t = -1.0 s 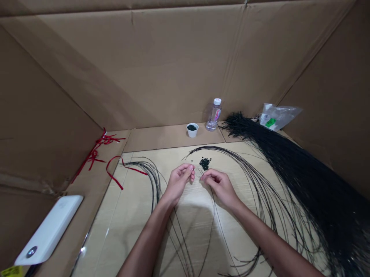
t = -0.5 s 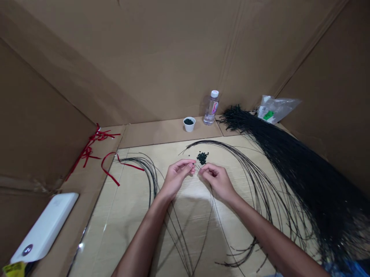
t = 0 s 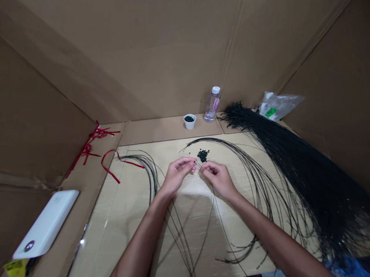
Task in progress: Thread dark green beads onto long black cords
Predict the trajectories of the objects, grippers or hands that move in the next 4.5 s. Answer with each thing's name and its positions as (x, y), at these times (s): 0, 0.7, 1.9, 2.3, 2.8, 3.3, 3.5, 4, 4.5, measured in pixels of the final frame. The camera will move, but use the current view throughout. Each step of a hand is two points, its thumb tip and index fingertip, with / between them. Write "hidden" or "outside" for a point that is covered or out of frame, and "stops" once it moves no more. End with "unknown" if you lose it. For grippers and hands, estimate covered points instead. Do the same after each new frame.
long black cord: (214, 196) (215, 195) (216, 198) (216, 198) (214, 199) (206, 197) (202, 198) (210, 196) (211, 195)
dark green bead: (195, 162) (196, 163) (198, 165) (198, 169) (197, 169) (198, 176) (199, 185) (209, 186) (209, 186)
left hand: (196, 163)/(196, 160) (197, 165)/(197, 162) (200, 167)/(200, 165) (200, 170)/(200, 167) (200, 168)/(198, 169) (192, 161)/(191, 164) (190, 160)/(189, 162) (196, 161)/(197, 162) (190, 155)/(193, 158)
right hand: (203, 171)/(201, 174) (203, 172)/(203, 174) (202, 173)/(200, 177) (201, 173)/(200, 178) (199, 170)/(199, 175) (201, 181)/(203, 185) (200, 186)/(205, 189) (201, 168)/(202, 173) (204, 170)/(203, 172)

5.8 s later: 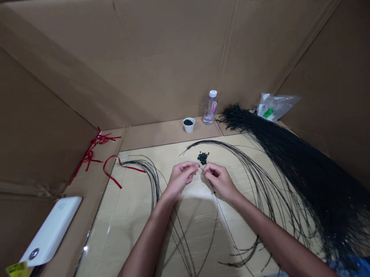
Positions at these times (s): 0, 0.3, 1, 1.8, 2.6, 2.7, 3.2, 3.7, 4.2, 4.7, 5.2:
long black cord: (216, 200) (216, 200) (217, 200) (216, 201) (213, 200) (215, 199) (207, 197) (211, 197) (215, 195) (215, 195) (216, 198)
dark green bead: (214, 192) (215, 192) (215, 192) (214, 193) (211, 191) (214, 192) (203, 186) (211, 189) (214, 186) (214, 188) (214, 191)
dark green bead: (199, 165) (199, 165) (201, 166) (201, 168) (201, 169) (202, 170) (202, 182) (210, 187) (214, 185) (214, 186) (213, 189)
dark green bead: hidden hidden hidden hidden hidden hidden hidden hidden hidden (197, 154) (199, 163)
left hand: (200, 165)/(200, 168) (200, 165)/(200, 168) (202, 166)/(201, 168) (203, 166)/(202, 169) (202, 169)/(200, 171) (203, 170)/(200, 172) (193, 163)/(192, 165) (203, 165)/(202, 166) (199, 151)/(201, 152) (198, 154)/(198, 155) (200, 164)/(201, 162)
right hand: (205, 175)/(206, 178) (205, 174)/(206, 178) (205, 174)/(206, 178) (204, 174)/(205, 178) (202, 171)/(203, 174) (203, 173)/(203, 175) (204, 185)/(207, 187) (201, 168)/(202, 172) (205, 166)/(208, 170) (206, 167)/(207, 170) (204, 171)/(205, 174)

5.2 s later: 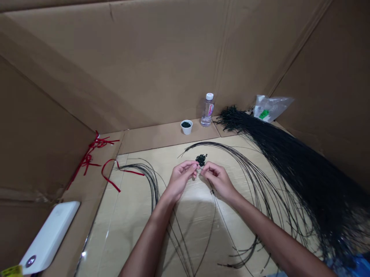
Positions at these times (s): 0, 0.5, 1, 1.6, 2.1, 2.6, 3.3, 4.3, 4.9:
long black cord: (214, 200) (215, 200) (217, 201) (217, 201) (217, 201) (216, 201) (217, 201) (215, 200) (207, 198)
dark green bead: (197, 165) (199, 165) (199, 166) (200, 166) (200, 167) (201, 167) (202, 168) (201, 170) (204, 185)
right hand: (202, 173)/(204, 176) (202, 173)/(205, 177) (202, 174)/(204, 178) (203, 173)/(204, 177) (204, 174)/(205, 177) (203, 173)/(204, 178) (201, 172)/(203, 178) (201, 168)/(205, 174) (202, 181)/(205, 185)

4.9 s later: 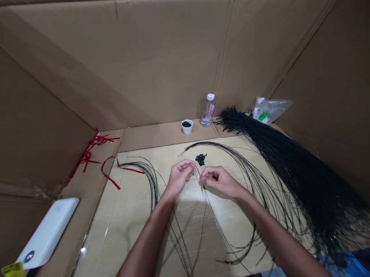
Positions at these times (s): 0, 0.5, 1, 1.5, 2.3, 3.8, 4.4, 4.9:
long black cord: (206, 196) (209, 197) (211, 196) (213, 198) stops
dark green bead: (205, 189) (208, 190) (210, 189) (212, 191) stops
dark green bead: (204, 187) (208, 189) (210, 186) (211, 189) stops
dark green bead: (203, 184) (207, 186) (209, 185) (211, 187) stops
left hand: (196, 164)/(196, 164) (200, 167)/(199, 166) (193, 159)/(198, 160) (202, 165)/(199, 164) (202, 167)/(201, 164) stops
right hand: (201, 180)/(204, 184) (200, 171)/(202, 174) (206, 169)/(206, 171) (205, 171)/(206, 174) stops

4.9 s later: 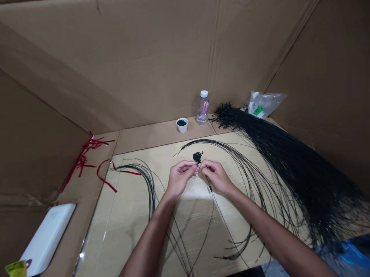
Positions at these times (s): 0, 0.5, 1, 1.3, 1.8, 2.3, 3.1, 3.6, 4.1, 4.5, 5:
long black cord: (213, 197) (213, 197) (213, 198) (213, 197) (213, 198) (213, 198) (211, 197) (209, 198) (208, 196) (208, 197) (203, 197)
dark green bead: (210, 191) (211, 190) (211, 191) (210, 190) (210, 192) (210, 192) (209, 190) (207, 191) (207, 187) (205, 190) (201, 190)
dark green bead: (210, 189) (211, 189) (210, 189) (210, 189) (210, 190) (210, 190) (208, 189) (206, 189) (206, 185) (204, 188) (201, 187)
dark green bead: (209, 187) (210, 186) (209, 187) (209, 187) (209, 188) (209, 188) (208, 187) (206, 187) (205, 184) (204, 186) (200, 186)
dark green bead: (197, 165) (197, 166) (198, 166) (198, 166) (197, 167) (197, 167) (198, 167) (197, 168) (198, 168) (197, 168) (199, 183)

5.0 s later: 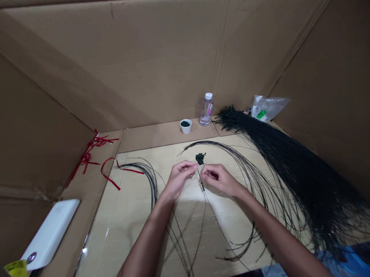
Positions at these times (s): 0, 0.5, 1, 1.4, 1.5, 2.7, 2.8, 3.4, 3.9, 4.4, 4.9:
long black cord: (205, 197) (207, 196) (209, 192) (211, 193) (211, 192) (212, 199) stops
dark green bead: (203, 190) (206, 190) (208, 185) (211, 185) (210, 185) (210, 192) stops
dark green bead: (203, 188) (205, 188) (208, 183) (210, 183) (210, 183) (209, 190) stops
dark green bead: (202, 186) (204, 186) (207, 182) (210, 181) (209, 181) (208, 188) stops
dark green bead: (202, 183) (204, 184) (207, 179) (210, 179) (210, 179) (208, 186) stops
right hand: (201, 178)/(204, 182) (199, 168)/(199, 172) (205, 166)/(206, 168) (208, 164)/(209, 166) (207, 166)/(207, 166) (202, 172)/(203, 174) stops

